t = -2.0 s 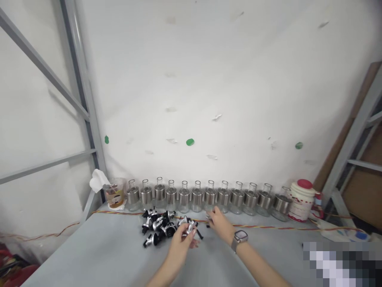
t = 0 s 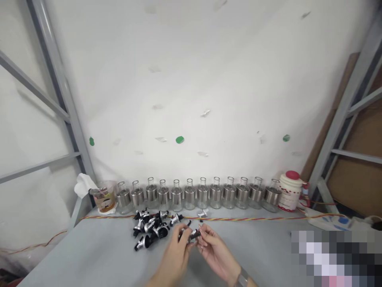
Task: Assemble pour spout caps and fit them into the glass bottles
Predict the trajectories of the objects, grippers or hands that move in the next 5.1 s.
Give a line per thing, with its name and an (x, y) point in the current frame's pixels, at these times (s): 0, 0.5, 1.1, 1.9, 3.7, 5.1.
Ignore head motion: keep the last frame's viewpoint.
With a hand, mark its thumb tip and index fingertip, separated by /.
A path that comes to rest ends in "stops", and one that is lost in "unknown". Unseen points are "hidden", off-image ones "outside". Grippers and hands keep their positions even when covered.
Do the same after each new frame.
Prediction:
silver and black pour spout: (187, 235) (190, 237) (187, 238) (187, 237) (191, 241) (191, 242)
left hand: (191, 243)/(195, 232) (188, 240)/(196, 237) (186, 239)/(193, 244) (187, 237)/(192, 243) (190, 235)/(192, 243) (190, 237)/(192, 250)
right hand: (201, 231)/(204, 234) (200, 232)/(203, 235) (196, 233)/(196, 236) (196, 231)/(197, 239) (196, 236)/(200, 250) (199, 241)/(198, 250)

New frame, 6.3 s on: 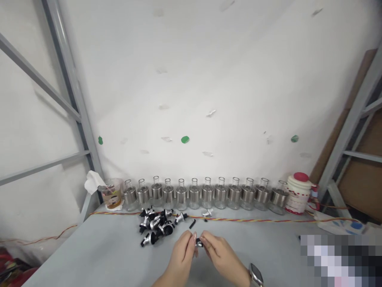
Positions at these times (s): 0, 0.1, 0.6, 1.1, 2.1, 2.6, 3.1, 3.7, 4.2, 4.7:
silver and black pour spout: (198, 242) (198, 242) (198, 242) (197, 240) (196, 240) (197, 240) (198, 242) (196, 240) (196, 245) (180, 229)
left hand: (195, 236)/(196, 249) (195, 235)/(196, 248) (194, 235)/(198, 248) (195, 234)/(198, 249) (195, 235)/(198, 246) (193, 233)/(196, 245) (194, 234)/(197, 249) (193, 236)/(197, 246) (193, 235)/(196, 239) (180, 233)/(179, 231)
right hand: (201, 238)/(204, 252) (201, 239)/(204, 253) (203, 239)/(205, 252) (204, 239)/(205, 251) (204, 241)/(200, 242) (203, 238)/(203, 247) (203, 237)/(204, 248) (202, 239)/(202, 247) (201, 239)/(201, 254) (212, 223)/(209, 220)

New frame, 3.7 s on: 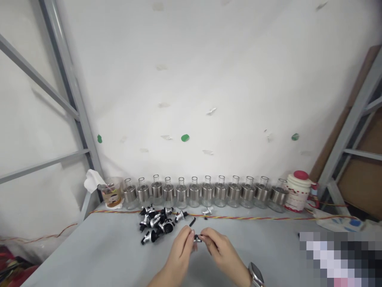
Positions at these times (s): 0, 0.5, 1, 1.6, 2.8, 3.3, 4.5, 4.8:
silver and black pour spout: (196, 238) (196, 243) (180, 227) hidden hidden hidden hidden hidden
silver pour spout: (207, 211) (207, 211) (207, 211) (217, 211) (223, 212) (206, 232) (202, 235) (201, 234)
small black spout tip cap: (206, 218) (206, 218) (206, 218) (206, 218) hidden (190, 221) (196, 228) (194, 229)
left hand: (194, 234)/(197, 244) (193, 233)/(197, 237) (180, 232)/(180, 229) (194, 239)/(192, 217) unknown
right hand: (203, 237)/(202, 245) (202, 238)/(202, 252) (213, 222)/(210, 218) (218, 213)/(212, 210) (220, 213)/(218, 212) (199, 237)/(201, 231) (200, 240)/(195, 240) (201, 239)/(195, 239)

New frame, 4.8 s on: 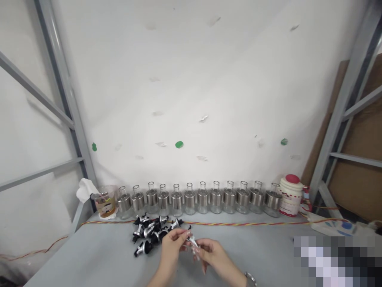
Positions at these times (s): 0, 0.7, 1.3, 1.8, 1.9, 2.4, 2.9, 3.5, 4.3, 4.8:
silver pour spout: (194, 243) (199, 243) (201, 236) (208, 228) (206, 227) (202, 232) (203, 234) (200, 238) (190, 238) (188, 235)
black spout lever: (189, 228) (189, 228) (189, 228) (186, 229) (185, 230) (181, 231) (182, 238) (187, 240) (193, 241) (201, 236)
small black spout tip cap: (189, 238) (195, 236) (200, 229) (206, 221) (204, 221) (198, 224) (199, 226) (194, 230) hidden hidden
left hand: (190, 232)/(189, 233) (193, 239)/(194, 233) (189, 231)/(191, 224) (187, 229)/(193, 228) (187, 230)/(193, 229) (183, 223)/(182, 225) (182, 227)/(182, 224) (192, 230)/(196, 233) (188, 229)/(195, 227) (188, 226)/(192, 226)
right hand: (194, 248)/(190, 249) (196, 247)/(190, 247) (201, 239)/(196, 238) (207, 230)/(206, 228) (206, 231)/(204, 230) (201, 235)/(199, 232) (199, 236)/(200, 234) (199, 245)/(197, 234) (199, 244)/(193, 239) (204, 235)/(205, 244)

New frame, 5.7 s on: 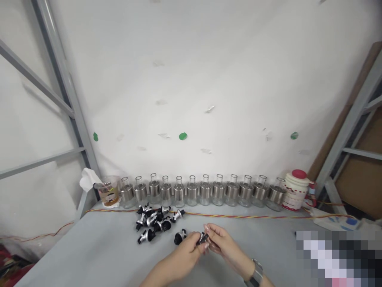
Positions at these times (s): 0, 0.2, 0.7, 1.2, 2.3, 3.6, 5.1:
silver pour spout: (202, 240) (202, 240) (202, 241) (205, 249) (204, 251) (190, 243) (137, 208)
black spout lever: (202, 237) (203, 238) (202, 239) (206, 244) (205, 244) (193, 238) hidden
left hand: (207, 244)/(206, 251) (205, 244)/(206, 250) (207, 244)/(208, 253) (210, 254)/(210, 253) (209, 252)/(212, 249) (194, 250)/(192, 251) (143, 204)/(144, 202)
right hand: (205, 227)/(209, 238) (205, 228)/(208, 238) (203, 232)/(208, 244) (207, 234)/(208, 246) (205, 237)/(206, 245) (206, 222)/(204, 231) (166, 222)/(161, 214)

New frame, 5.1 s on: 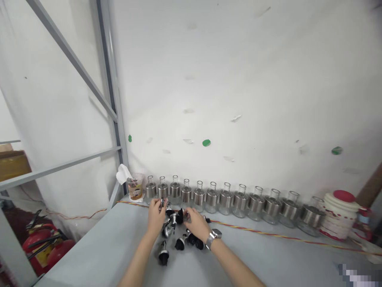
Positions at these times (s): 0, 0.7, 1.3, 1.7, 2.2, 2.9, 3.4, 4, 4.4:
silver pour spout with black stopper: (178, 216) (212, 227) (218, 232) (220, 230) (218, 233) (218, 236) stops
left hand: (167, 202)/(167, 200) (185, 204)/(184, 199) (221, 229)/(216, 216) (222, 237)/(212, 212) (223, 243)/(216, 216) (222, 245)/(220, 225) (223, 242)/(224, 235) (225, 242)/(223, 238) (224, 237)/(221, 225)
right hand: (186, 223)/(182, 215) (221, 226)/(219, 227) (227, 235)/(227, 235) (228, 236)/(229, 232) (226, 238)/(226, 235) (226, 237)/(225, 239) (231, 234)/(228, 236) (232, 236)/(229, 237) (227, 232)/(221, 246)

